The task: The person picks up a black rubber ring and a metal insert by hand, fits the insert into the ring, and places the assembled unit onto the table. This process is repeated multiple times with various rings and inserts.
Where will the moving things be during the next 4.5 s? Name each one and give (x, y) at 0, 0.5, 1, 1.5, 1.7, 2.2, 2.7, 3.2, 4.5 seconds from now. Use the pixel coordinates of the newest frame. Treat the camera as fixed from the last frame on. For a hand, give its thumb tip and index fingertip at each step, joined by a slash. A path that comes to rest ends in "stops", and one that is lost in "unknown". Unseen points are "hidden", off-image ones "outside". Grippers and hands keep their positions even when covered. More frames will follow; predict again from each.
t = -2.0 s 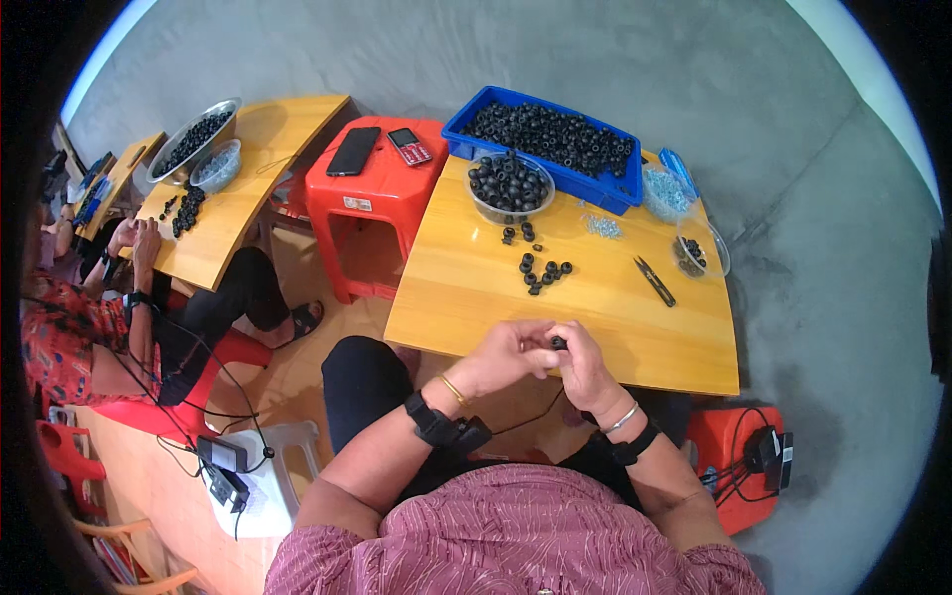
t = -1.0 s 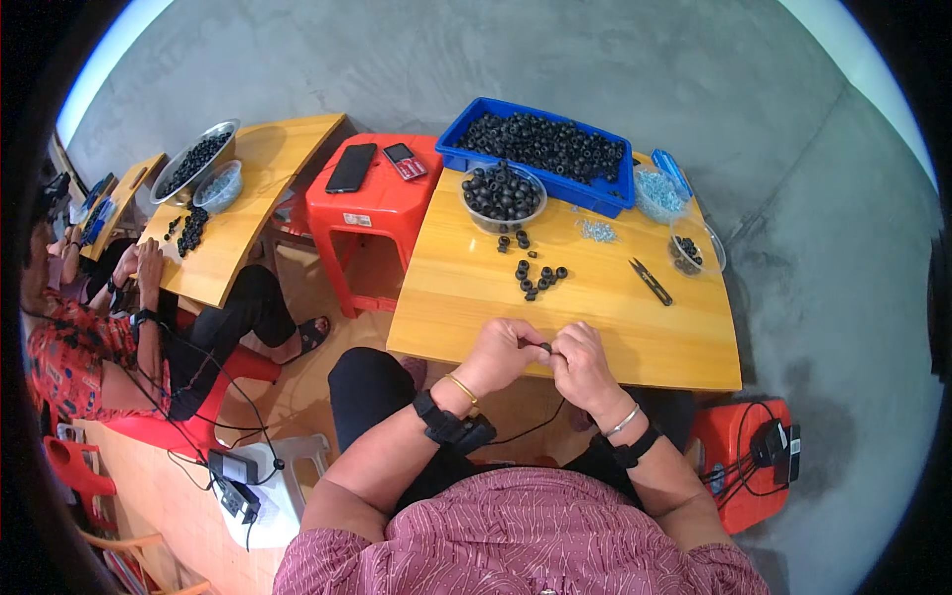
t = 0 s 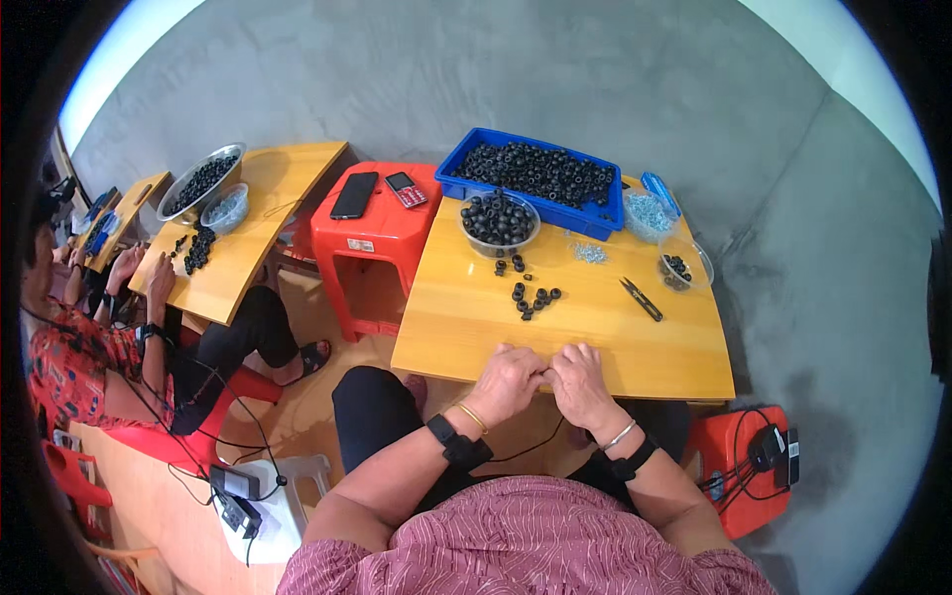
left hand: (541, 379)/(540, 372) (543, 377)/(541, 373) (539, 374)/(544, 372) (540, 374)/(542, 372) (540, 374)/(542, 370) (543, 366)/(542, 362) (548, 361)/(551, 362) (543, 359)/(547, 368) (525, 355)/(542, 353)
right hand: (551, 373)/(555, 371) (549, 370)/(552, 373) (552, 369)/(554, 371) (552, 374)/(553, 374) (554, 372)/(556, 371) (559, 363)/(563, 365) (562, 364)/(567, 361) (566, 369)/(567, 350) (532, 281)/(536, 275)

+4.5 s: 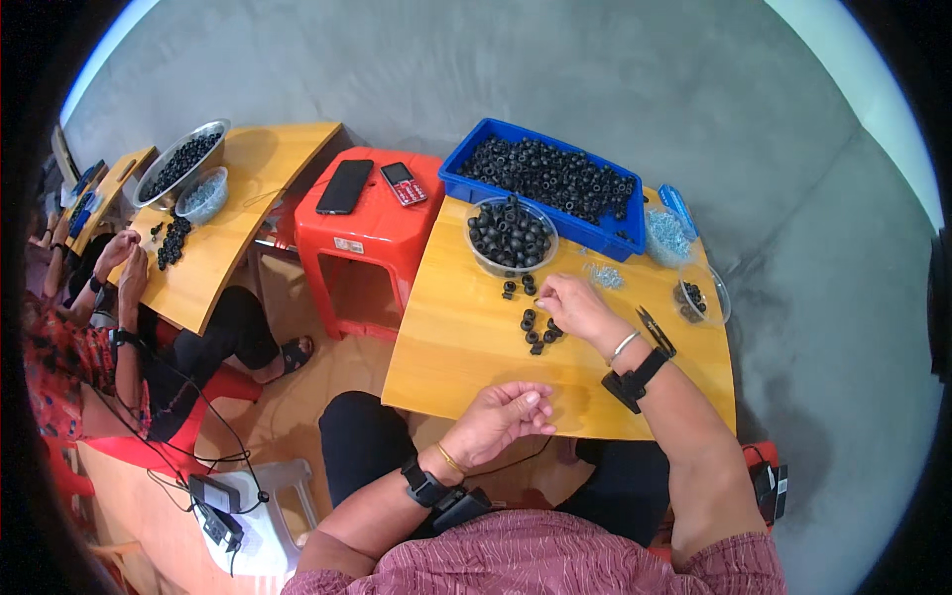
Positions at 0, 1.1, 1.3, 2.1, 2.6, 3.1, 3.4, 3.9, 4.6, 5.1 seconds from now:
black rubber ring: hidden (567, 326) (570, 327) (567, 405) (567, 414) (564, 410) (553, 407) (529, 386) stops
left hand: (532, 395)/(551, 392) (535, 388)/(553, 387) (533, 389)/(551, 387) (550, 399)/(571, 392) (564, 421)/(569, 398) (555, 414)/(560, 398) (546, 409)/(552, 398) (524, 389)/(531, 385) stops
right hand: (542, 303)/(546, 296) (567, 336)/(564, 320) (569, 335)/(566, 321) (568, 410)/(565, 391) (576, 415)/(584, 404) (572, 416)/(580, 407) (577, 408)/(581, 402) (622, 298)/(622, 295) (612, 317)/(607, 311) (623, 320)/(622, 315)

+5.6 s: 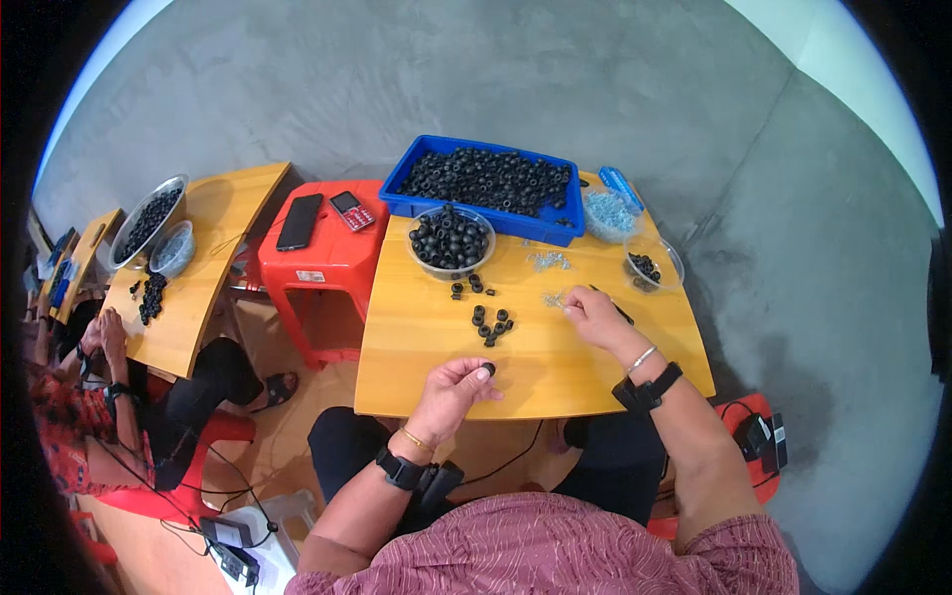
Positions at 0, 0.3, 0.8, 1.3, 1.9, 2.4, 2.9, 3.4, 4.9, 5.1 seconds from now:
black rubber ring: (488, 369) (487, 366) (483, 364) (486, 375) (487, 369) (518, 394) (524, 405) (531, 409) (493, 393) (492, 391)
small metal insert: hidden hidden hidden hidden (568, 287) (551, 389) (537, 406) hidden hidden hidden
left hand: (485, 371)/(492, 366) (485, 369)/(491, 364) (479, 365)/(487, 365) (483, 377)/(491, 374) (485, 373)/(491, 369) (508, 400)/(523, 387) (513, 413)/(531, 397) (522, 414)/(537, 403) (490, 397)/(504, 387) (485, 393)/(498, 384)
right hand: (568, 309)/(569, 307) (577, 299)/(581, 298) (584, 320)/(585, 317) (564, 278)/(569, 278) (569, 285)/(565, 284) (574, 390)/(565, 384) (553, 411)/(548, 401) (544, 405)/(543, 400) (498, 396)/(506, 393) (503, 381)/(508, 379)

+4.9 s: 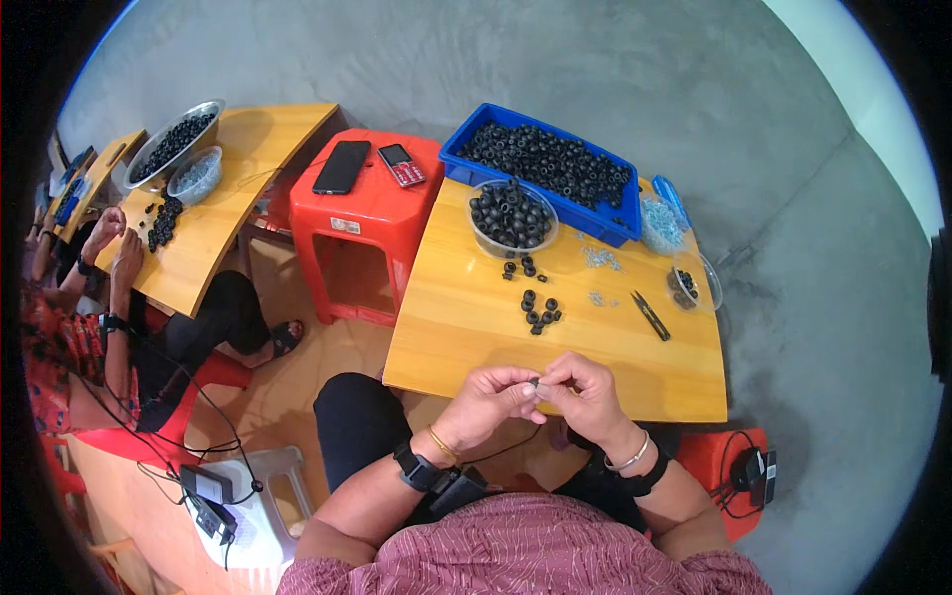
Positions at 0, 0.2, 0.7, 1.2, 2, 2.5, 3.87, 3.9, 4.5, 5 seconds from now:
black rubber ring: (534, 384) (532, 382) (524, 369) (535, 371) (570, 405) (569, 406) (561, 406) (562, 405) (564, 412) (565, 422)
black rubber ring: (556, 315) (556, 315) (558, 316) (588, 357) (609, 414) (589, 414) hidden hidden hidden hidden
left hand: (530, 388)/(545, 380) (525, 382)/(539, 375) (516, 372)/(529, 367) (526, 375)/(540, 366) (561, 412)/(580, 398) (561, 412)/(576, 401) (558, 410)/(571, 405) (558, 410)/(571, 406) (553, 404)/(567, 407) (555, 417)/(567, 418)
right hand: (540, 388)/(549, 386) (545, 373)/(550, 372) (562, 325)/(561, 312) (591, 351)/(579, 351) (624, 398)/(612, 398) (600, 402)/(596, 402) (568, 415)/(576, 419) (568, 414)/(575, 419) (575, 422)/(577, 417) (573, 432)/(574, 411)

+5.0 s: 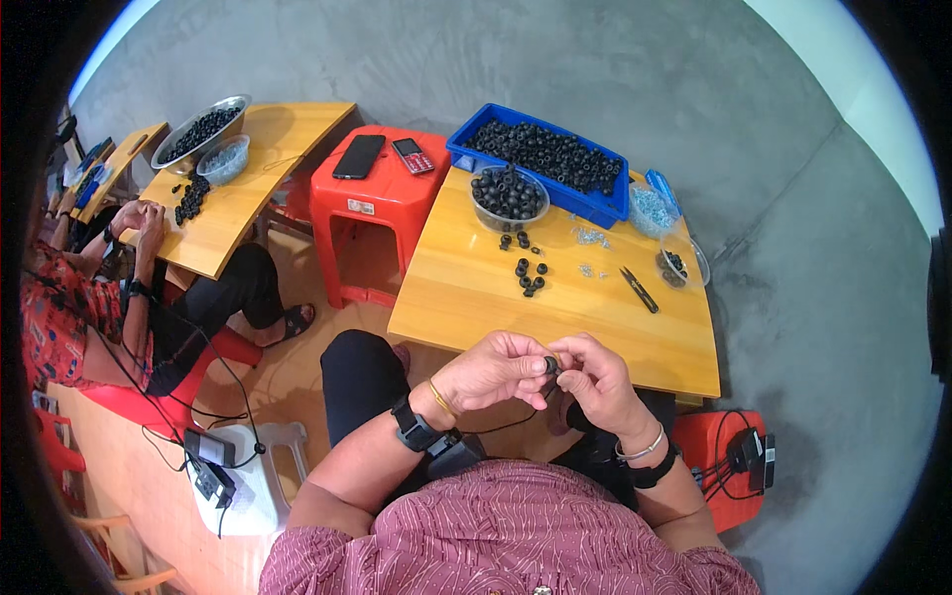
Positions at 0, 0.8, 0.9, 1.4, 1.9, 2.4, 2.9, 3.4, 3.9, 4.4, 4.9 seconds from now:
black rubber ring: (550, 364) (551, 360) (553, 359) (548, 361) (557, 351) (553, 359) (548, 342) (539, 343) (559, 339) (546, 339) (548, 350)
left hand: (541, 358)/(553, 362) (539, 353)/(551, 360) (540, 353)/(552, 359) (548, 361)/(559, 367) (537, 348)/(550, 357) (542, 353)/(554, 360) (547, 370)/(551, 316) (545, 358)/(553, 331) (547, 336)/(554, 343) (546, 340)/(547, 342) (541, 353)/(545, 344)
right hand: (558, 374)/(559, 353) (555, 372)/(548, 344) (556, 368)/(549, 343) (544, 375)/(544, 345) (548, 368)/(552, 340) (544, 371)/(548, 348) (543, 353)/(547, 332) (544, 354)/(546, 345) (558, 346)/(556, 327) (547, 348)/(558, 341) (550, 359)/(553, 349)

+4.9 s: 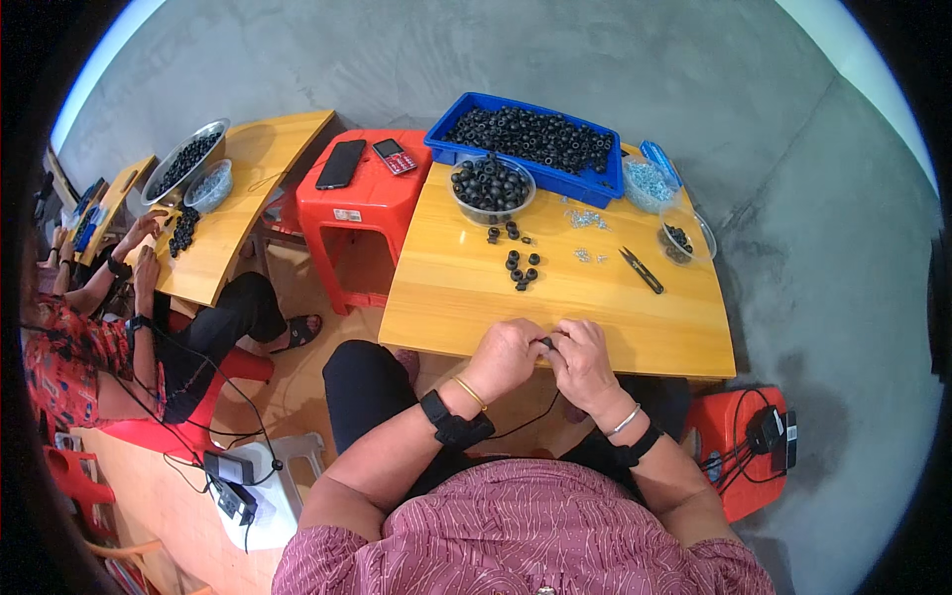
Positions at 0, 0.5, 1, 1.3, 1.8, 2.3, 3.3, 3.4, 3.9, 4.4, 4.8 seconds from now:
black rubber ring: (534, 259) (534, 259) (534, 259) (534, 259) (534, 259) (534, 259) (538, 260) (547, 259) (526, 318) (513, 315) (516, 316)
left hand: (541, 347)/(544, 337) (540, 350)/(541, 346) (542, 346)/(543, 345) (546, 338)/(546, 331) (543, 330)/(549, 332) (547, 334)/(554, 343) (523, 321)/(543, 322) (528, 323)/(546, 322) (521, 316)/(536, 319) (510, 318)/(526, 316) (510, 315)/(524, 315)
right hand: (550, 352)/(553, 342) (553, 342)/(558, 342) (553, 343)/(557, 343) (558, 336)/(564, 337) (561, 335)/(564, 331) (568, 336)/(566, 320) (546, 267)/(534, 255) (551, 270)/(544, 257) (545, 294)/(540, 285) (539, 250)/(542, 241) (561, 274)/(562, 268)

